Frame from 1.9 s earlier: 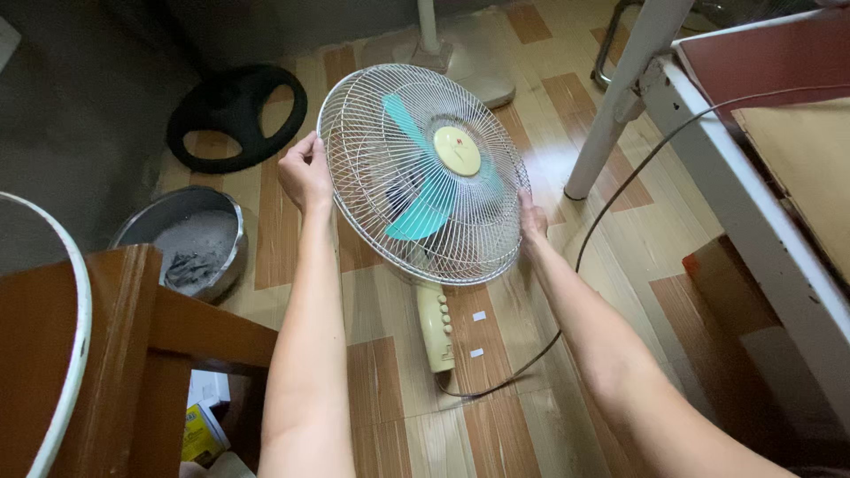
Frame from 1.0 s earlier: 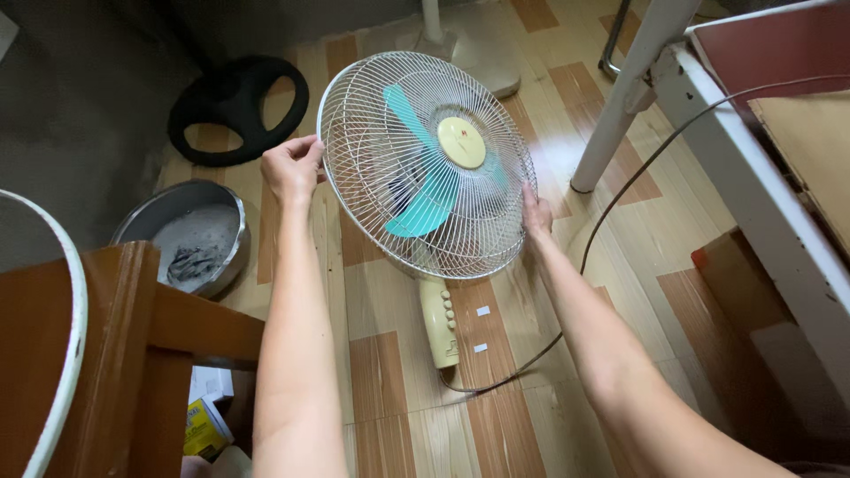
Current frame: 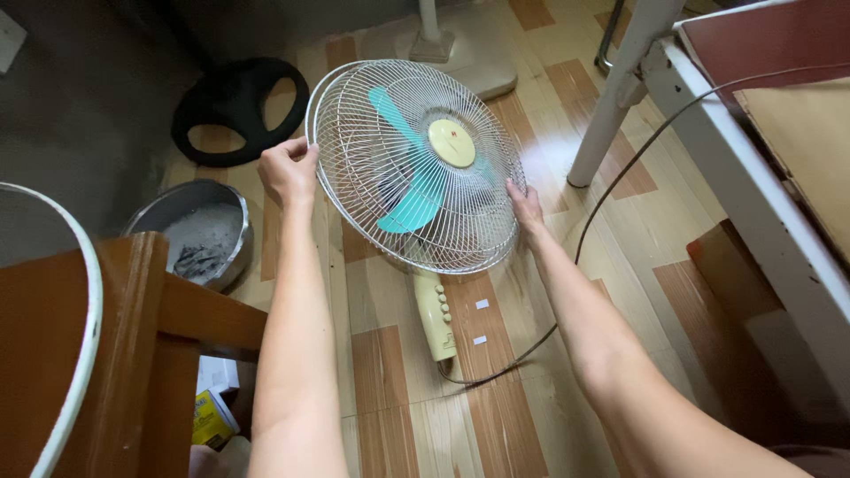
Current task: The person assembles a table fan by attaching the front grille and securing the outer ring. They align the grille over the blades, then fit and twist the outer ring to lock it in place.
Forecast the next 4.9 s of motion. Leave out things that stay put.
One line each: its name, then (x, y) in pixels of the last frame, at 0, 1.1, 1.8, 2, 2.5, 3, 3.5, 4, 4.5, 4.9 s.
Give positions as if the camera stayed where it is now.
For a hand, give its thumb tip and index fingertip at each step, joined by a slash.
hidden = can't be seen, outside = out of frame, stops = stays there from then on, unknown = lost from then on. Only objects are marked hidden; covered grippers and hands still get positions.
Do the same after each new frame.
white wire front fan grille with cream hub: (429, 163) (427, 163) (428, 159) (426, 160) (426, 161) (429, 164) (431, 163) (444, 169) (462, 170) (455, 171)
left hand: (314, 144)/(305, 136) (311, 151)/(304, 152) (311, 143)/(307, 141) (310, 144)/(309, 146) (311, 146)/(309, 147) (319, 150)/(308, 148) (321, 155)/(308, 154) (326, 164)/(299, 141) (323, 170)/(311, 147) (326, 172)/(298, 145)
right hand: (509, 183)/(521, 184) (510, 179)/(525, 187) (514, 186)/(525, 184) (511, 183)/(524, 182) (511, 184)/(535, 179) (504, 188)/(523, 178) (503, 187)/(526, 176) (501, 189)/(535, 174) (503, 193)/(534, 170) (454, 174)/(453, 144)

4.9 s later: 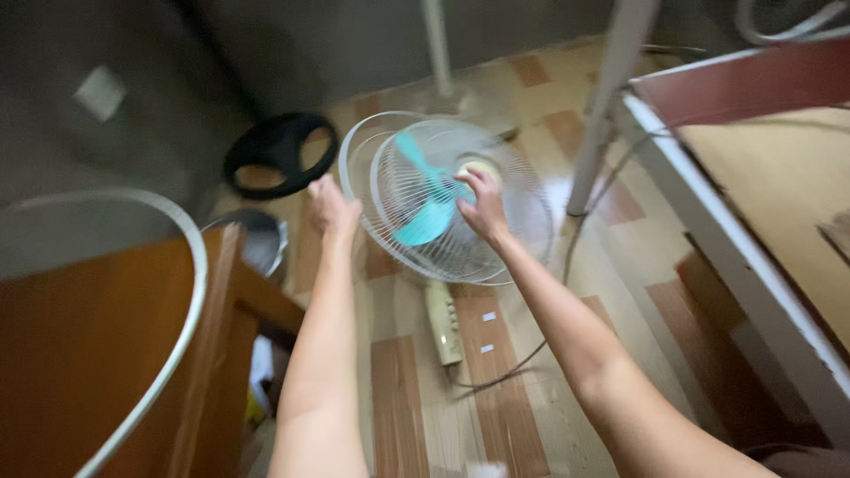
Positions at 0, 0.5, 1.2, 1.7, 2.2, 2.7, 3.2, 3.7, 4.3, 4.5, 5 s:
thin white outer grille ring: (201, 272) (163, 344) (170, 344) (200, 252) (284, 222) (311, 229) (224, 183) (176, 156) (175, 150) (213, 157) (241, 170)
left hand: (353, 200)/(331, 179) (209, 219)/(161, 217) (221, 213)/(222, 214) (291, 196)/(290, 191) (261, 209)/(159, 209) (298, 203)/(227, 197) (236, 179)/(218, 174) (203, 165)/(187, 149) (215, 171)/(209, 154) (227, 178)/(220, 162) (260, 195)/(260, 181)
right hand: (458, 202)/(457, 177) (268, 231)/(246, 203) (224, 201)/(207, 211) (340, 152)/(338, 177) (408, 158)/(397, 188) (424, 202)/(413, 224) (405, 240)/(401, 278) (387, 175)/(392, 162) (344, 157)/(367, 118) (333, 144)/(366, 103) (344, 112)/(372, 79)

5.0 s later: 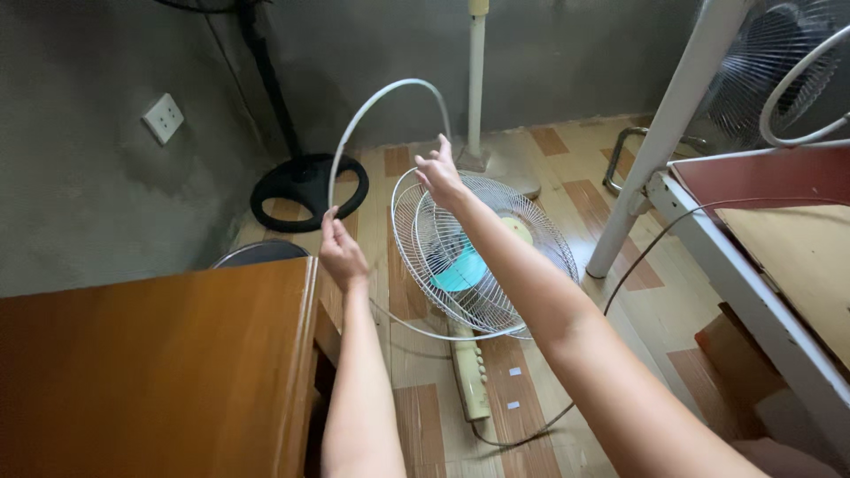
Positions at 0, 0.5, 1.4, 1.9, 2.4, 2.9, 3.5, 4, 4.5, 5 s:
thin white outer grille ring: (331, 197) (328, 210) (324, 216) (333, 203) (379, 212) (371, 201) (369, 206) (368, 209) (364, 207) (374, 185)
left hand: (335, 222)/(335, 209) (331, 233)/(331, 221) (329, 242)/(330, 234) (345, 239)/(345, 226) (382, 237)/(385, 230) (374, 229)/(380, 226) stops
right hand: (416, 159)/(442, 134) (387, 154)/(399, 99) (358, 120)/(353, 116) (352, 111)/(350, 105) (407, 125)/(411, 120) (458, 161)/(474, 136) (504, 144)/(513, 131) (505, 156)/(519, 143) (516, 148)/(516, 152) (543, 101)/(540, 96)

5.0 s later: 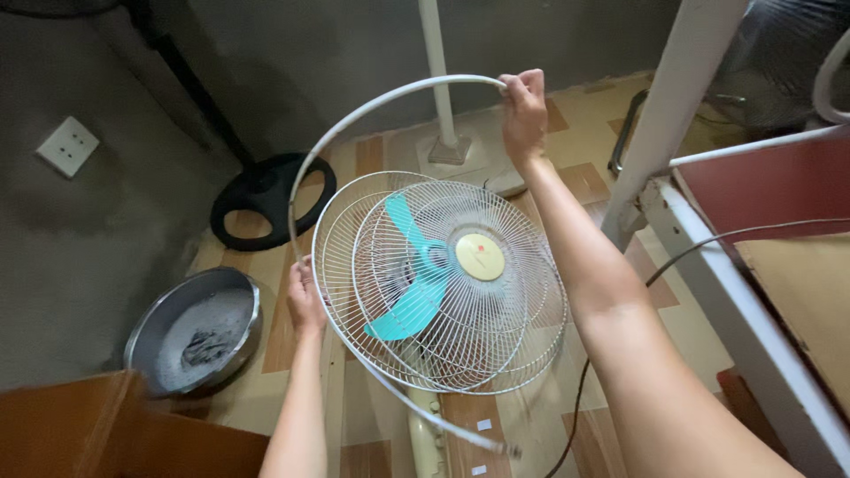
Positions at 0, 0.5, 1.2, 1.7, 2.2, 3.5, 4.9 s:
thin white outer grille ring: (292, 219) (308, 232) (316, 242) (311, 236) (315, 238) (310, 235) (312, 228)
left hand: (307, 266)/(315, 259) (304, 264)/(304, 256) (310, 262)/(316, 261) (320, 253)/(314, 264) (313, 249)/(312, 254) (313, 244)/(308, 233) (316, 242)/(310, 230)
right hand: (505, 83)/(499, 77) (524, 115)/(517, 104) (524, 168)/(514, 156) (534, 193)/(530, 192) (534, 193)/(530, 196) (514, 199)/(513, 200) (508, 225)/(514, 220)

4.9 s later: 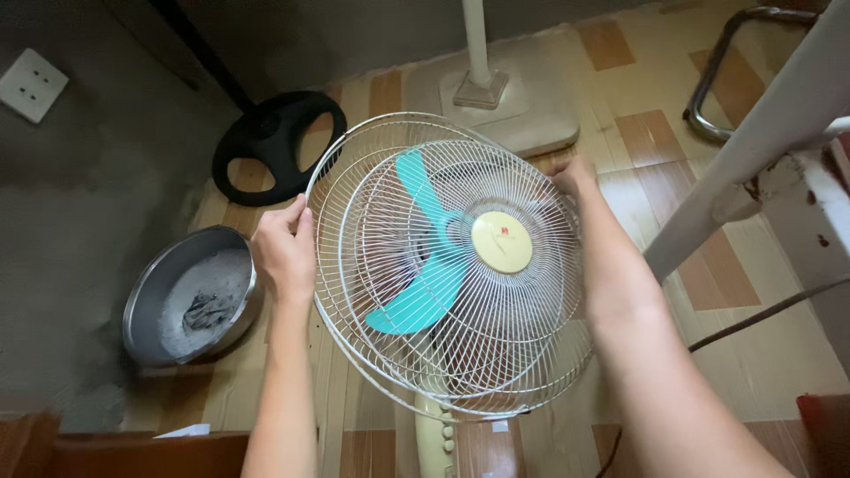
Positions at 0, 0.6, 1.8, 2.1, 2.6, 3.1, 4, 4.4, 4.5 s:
white wire front fan grille with cream hub: (471, 263) (471, 263) (480, 260) (474, 269) (476, 275) (465, 285) (457, 263) (451, 280) (451, 286)
thin white outer grille ring: (311, 186) (312, 190) (318, 197) stops
left hand: (307, 211)/(300, 195) (305, 214)/(299, 199) (327, 230)/(308, 216) (383, 238)/(357, 230) (404, 245)/(359, 232) (375, 242)/(343, 235) (324, 218)/(319, 204) (321, 229)/(312, 211) (323, 229)/(314, 212)
right hand: (544, 183)/(551, 177) (554, 171)/(560, 168) (530, 233)/(568, 219) (573, 280)/(622, 290) (568, 292)/(614, 311) (559, 300)/(609, 308) (542, 272)/(556, 261) (446, 267)/(470, 233) (419, 272)/(455, 233)

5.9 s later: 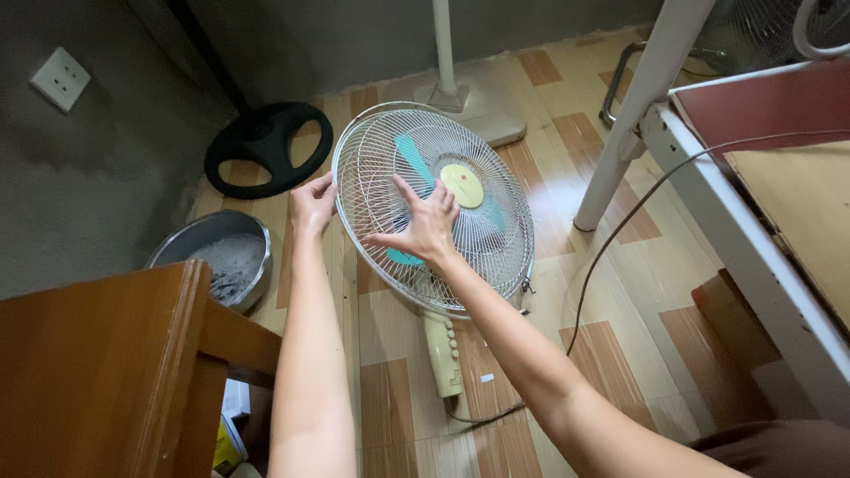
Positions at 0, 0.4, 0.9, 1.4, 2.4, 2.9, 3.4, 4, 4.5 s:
thin white outer grille ring: (333, 173) (332, 172) (333, 174) (331, 176) (335, 179) (335, 180) (337, 183) (339, 191) (339, 195)
left hand: (337, 185)/(335, 176) (334, 186)/(329, 173) (333, 185)/(322, 174) (334, 184)/(330, 176) (335, 187)/(330, 177) (338, 195)/(333, 183) (347, 217)/(335, 188) (350, 225)/(341, 206) (358, 237)/(342, 213)

